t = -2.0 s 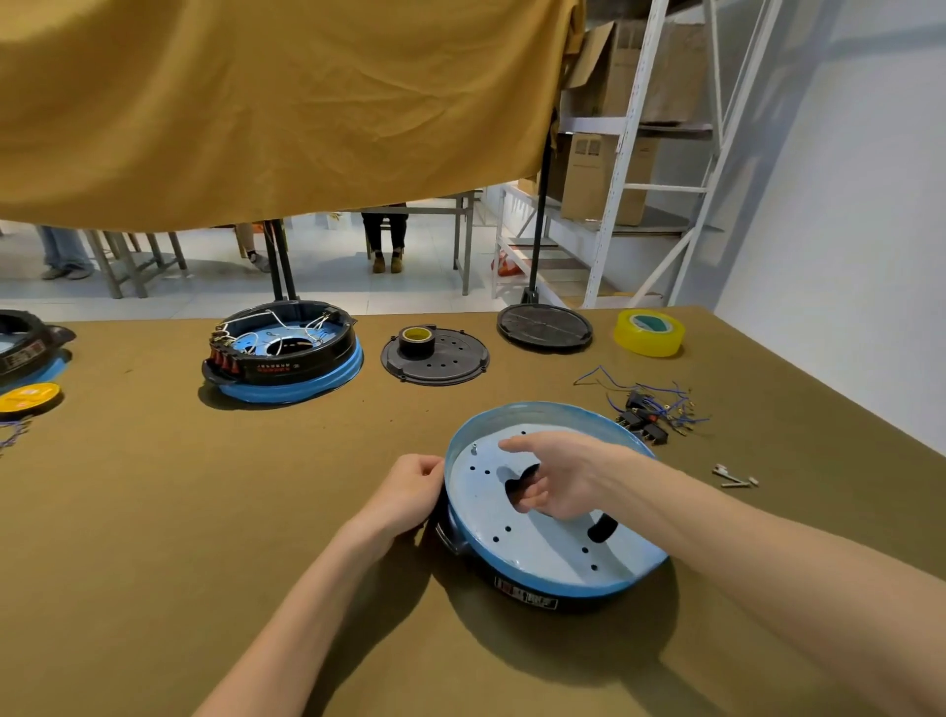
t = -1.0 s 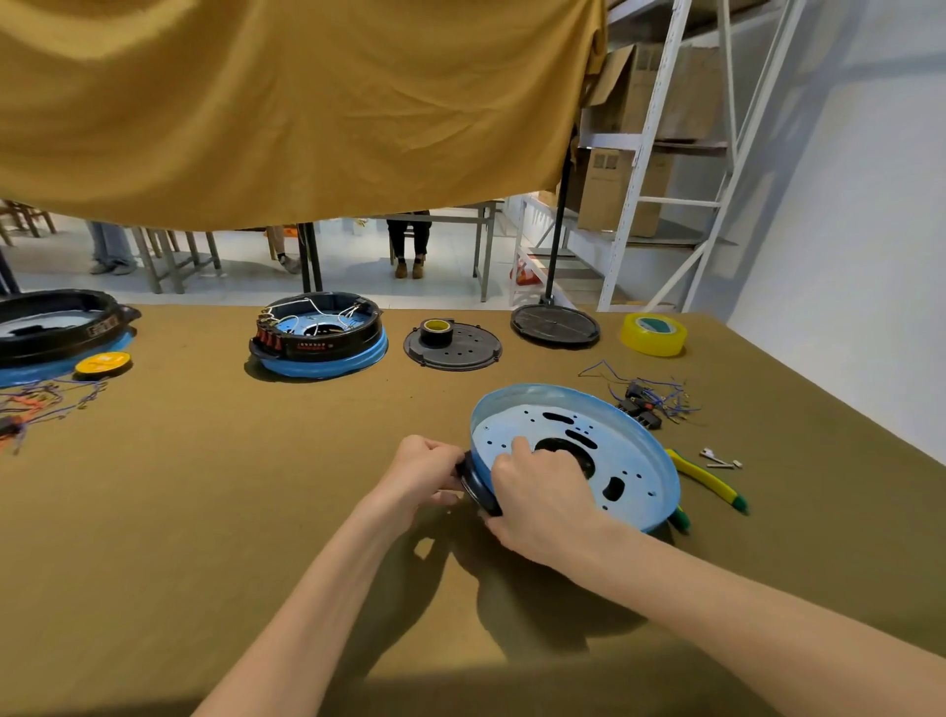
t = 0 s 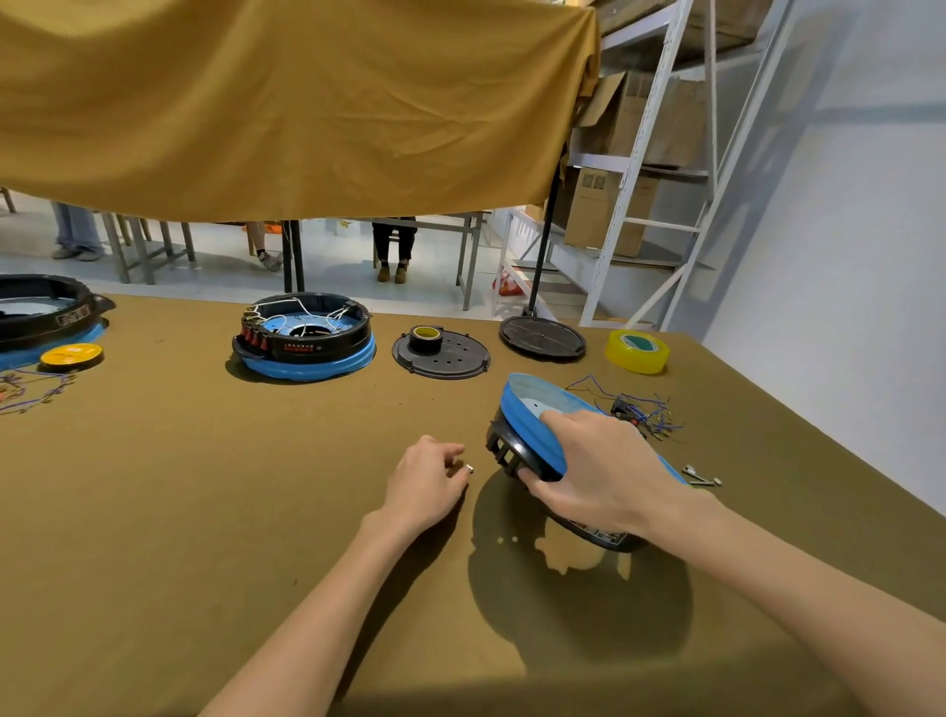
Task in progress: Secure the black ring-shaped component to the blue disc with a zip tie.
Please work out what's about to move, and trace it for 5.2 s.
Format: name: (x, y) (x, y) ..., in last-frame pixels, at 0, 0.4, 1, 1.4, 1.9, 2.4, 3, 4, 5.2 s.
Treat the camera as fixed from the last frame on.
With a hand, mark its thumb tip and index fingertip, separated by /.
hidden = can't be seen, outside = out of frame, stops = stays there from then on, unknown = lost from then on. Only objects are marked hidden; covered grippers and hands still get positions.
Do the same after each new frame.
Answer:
blue disc with black ring housing: (576, 466) (590, 471) (589, 494) (580, 474) (558, 417) (567, 412) (565, 414) (578, 412) (507, 445)
small square metal nut: (469, 469) hidden hidden hidden hidden hidden (543, 336) hidden hidden
left hand: (468, 466)/(465, 442) (466, 440)/(480, 447) (464, 459)/(472, 461) (463, 439)/(473, 437) (482, 365)/(491, 361) (489, 358)/(502, 352) (543, 346)/(552, 346) (570, 355)/(555, 322) (448, 425)/(434, 446)
right hand: (511, 466)/(538, 445) (514, 511)/(525, 476) (463, 499)/(504, 472) (480, 465)/(519, 460) (526, 384)/(534, 375) (527, 371)/(537, 365) (593, 381)/(594, 361) (591, 381)/(595, 359) (419, 481)/(422, 428)

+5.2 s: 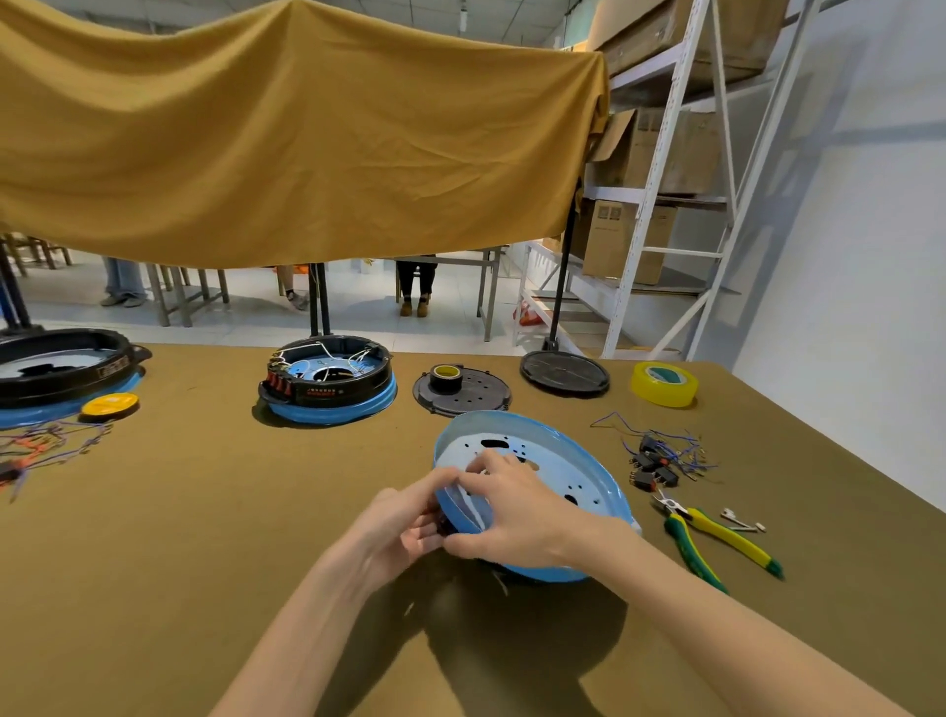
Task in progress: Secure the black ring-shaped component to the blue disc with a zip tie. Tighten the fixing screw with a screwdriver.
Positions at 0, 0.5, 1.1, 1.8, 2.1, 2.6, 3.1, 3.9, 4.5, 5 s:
blue disc with black ring housing: (529, 494) (519, 486) (498, 483) (512, 488) (523, 490) (535, 494) (554, 506) (578, 520) stops
gray and white screwdriver: hidden (622, 509) (622, 509) (635, 375) (540, 341) (511, 350) (507, 354) (532, 377) (526, 383) (527, 385)
left hand: (467, 474)/(454, 494) (448, 475)/(441, 488) (441, 464)/(426, 478) (454, 460)/(441, 471) (476, 434)/(463, 458) (467, 423)/(461, 472) (482, 429)/(475, 492) (497, 453)/(492, 514) stops
right hand: (439, 535)/(441, 475) (475, 525)/(473, 503) (632, 469)/(629, 470) (607, 372)/(622, 358) (529, 325)/(535, 327) (500, 334)/(506, 337) (489, 333)/(493, 321) (519, 367)/(523, 348) (518, 373)/(514, 345) (513, 380)/(512, 349)

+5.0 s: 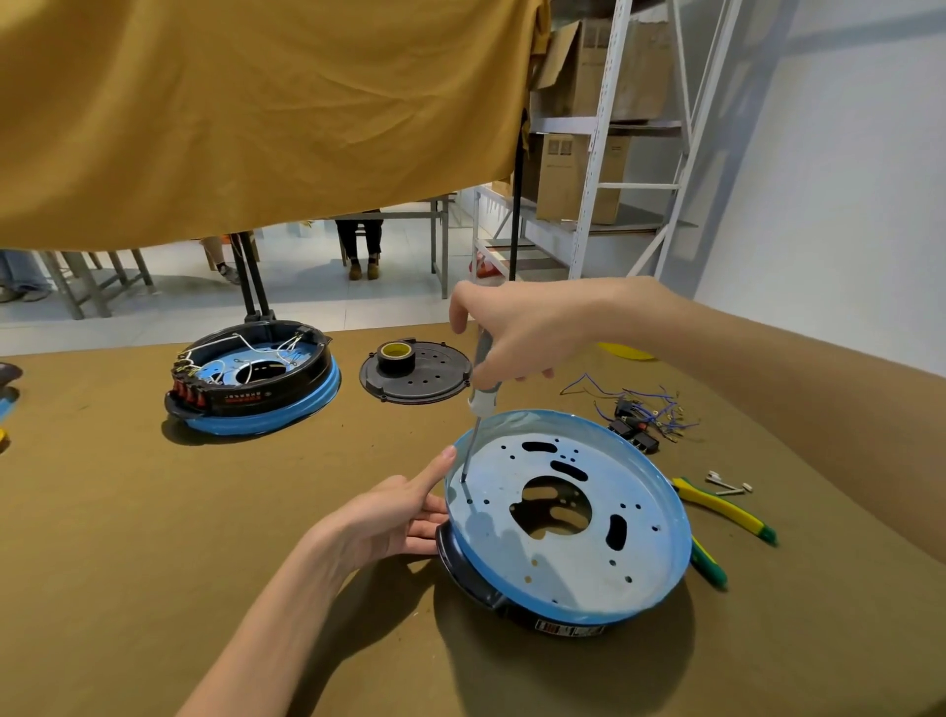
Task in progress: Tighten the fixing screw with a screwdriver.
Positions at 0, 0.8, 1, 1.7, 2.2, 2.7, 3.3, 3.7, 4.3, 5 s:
right hand: (468, 371)/(463, 331) (474, 371)/(471, 331) (462, 363)/(478, 336) (459, 351)/(481, 334) (457, 349)/(483, 331) (453, 347)/(476, 328) (479, 370)/(472, 327) (455, 351)/(468, 316) (469, 369)/(460, 326) (454, 359)/(464, 325)

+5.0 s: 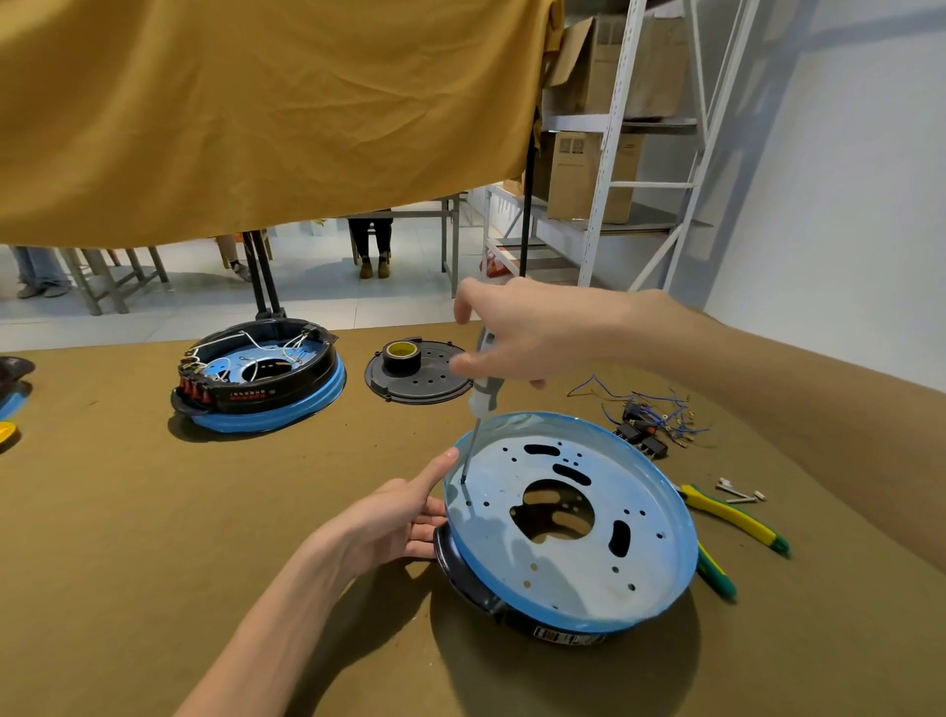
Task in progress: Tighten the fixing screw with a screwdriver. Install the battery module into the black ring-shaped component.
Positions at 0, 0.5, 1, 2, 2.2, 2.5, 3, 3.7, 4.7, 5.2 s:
blue disc with black ring housing: (566, 525) (566, 525) (564, 526) (546, 514) (518, 482) (507, 471) (496, 462) (502, 431) (518, 463) (519, 463)
gray and white screwdriver: (485, 389) (488, 389) (488, 388) (563, 365) (647, 420) (657, 470) (661, 487) (666, 514) stops
left hand: (462, 453)/(465, 514) (462, 455)/(465, 514) (462, 455)/(463, 514) (446, 440)/(453, 486) (424, 432)/(430, 468) (434, 472)/(424, 462) (446, 466)/(428, 432) (568, 494)/(550, 369) (536, 504)/(536, 473) (531, 502)/(533, 461)
right hand: (456, 360)/(466, 326) (457, 364)/(472, 330) (474, 383)/(483, 357) (559, 359)/(572, 359) (627, 422)/(629, 430) (640, 474)/(661, 462) (561, 450)/(573, 451) (560, 388)/(539, 399) (735, 485)/(737, 486) (670, 450)/(667, 447)

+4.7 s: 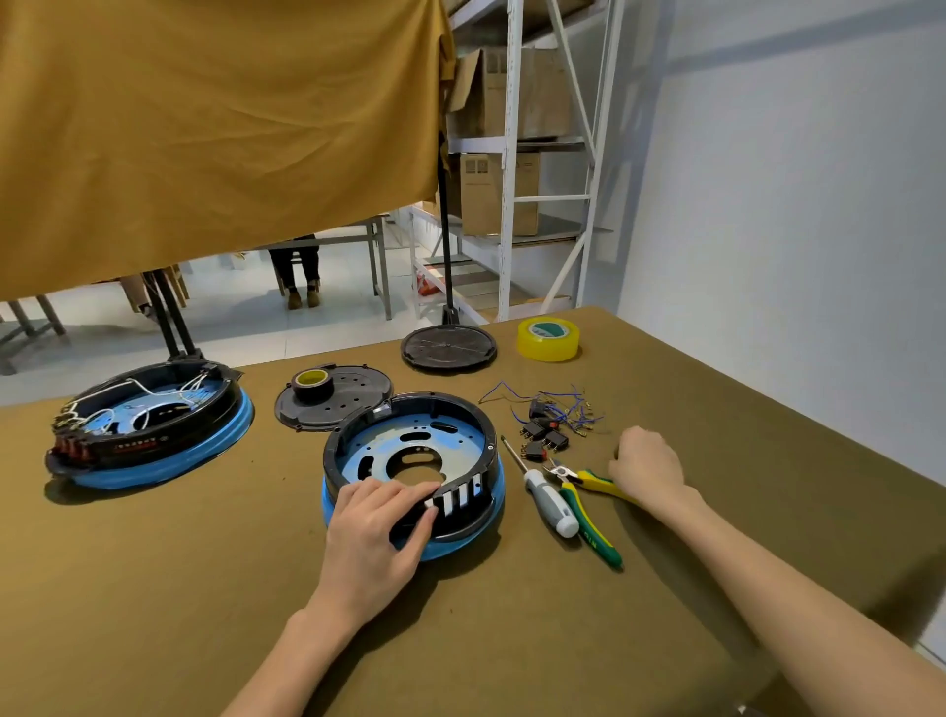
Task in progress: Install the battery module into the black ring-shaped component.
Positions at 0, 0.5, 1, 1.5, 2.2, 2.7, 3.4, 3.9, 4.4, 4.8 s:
blue disc with black ring housing: (414, 473) (413, 473) (406, 472) (410, 473) (415, 466) (416, 464) (380, 407) (388, 455) (422, 481) (424, 479)
left hand: (432, 510)/(434, 480) (426, 509)/(427, 469) (397, 485)/(401, 469) (376, 503)/(386, 484) (396, 530)/(397, 470) (408, 519)/(408, 489) (388, 436)/(333, 381) (287, 416)/(295, 447) (345, 479)/(341, 499) (349, 495)/(340, 507)
right hand: (625, 464)/(626, 464) (560, 440)/(557, 438) (404, 483)/(401, 473) (409, 510)/(404, 491) (436, 502)/(478, 425) (471, 489)/(487, 481) (420, 368)/(417, 386) (384, 408)/(381, 406) (464, 468)/(461, 469) (628, 467)/(618, 465)

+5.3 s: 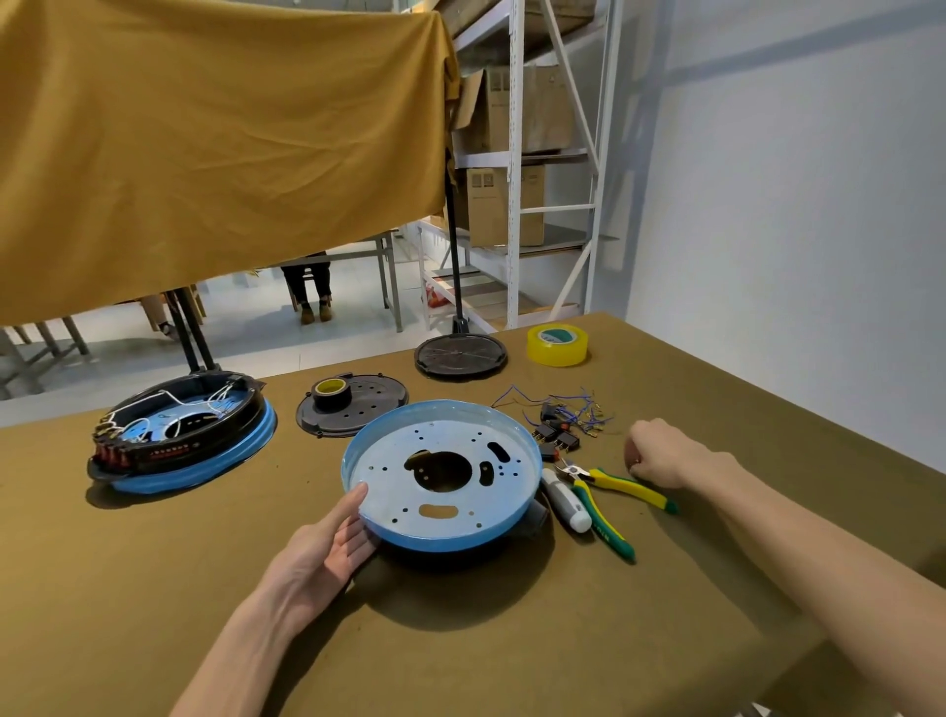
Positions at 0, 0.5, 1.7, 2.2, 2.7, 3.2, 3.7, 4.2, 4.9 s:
blue disc with black ring housing: (442, 478) (442, 478) (451, 490) (458, 497) stops
long silver screw: hidden hidden (348, 475) hidden hidden hidden hidden (354, 499) (352, 501)
left hand: (370, 490)/(359, 504) (371, 491)/(362, 502) (362, 496)/(374, 501) (362, 511)/(374, 529) (364, 517)/(377, 537) (364, 518)/(376, 536) (362, 516)/(377, 537) (363, 519)/(376, 537) (361, 509)/(373, 543)
right hand: (636, 464)/(633, 459) (594, 438)/(591, 440) (356, 457)/(349, 469) (353, 488)/(353, 486) (358, 496)/(354, 498) (356, 500)/(363, 502) (350, 490)/(355, 493) (358, 490)/(363, 503) (362, 496)/(367, 499)

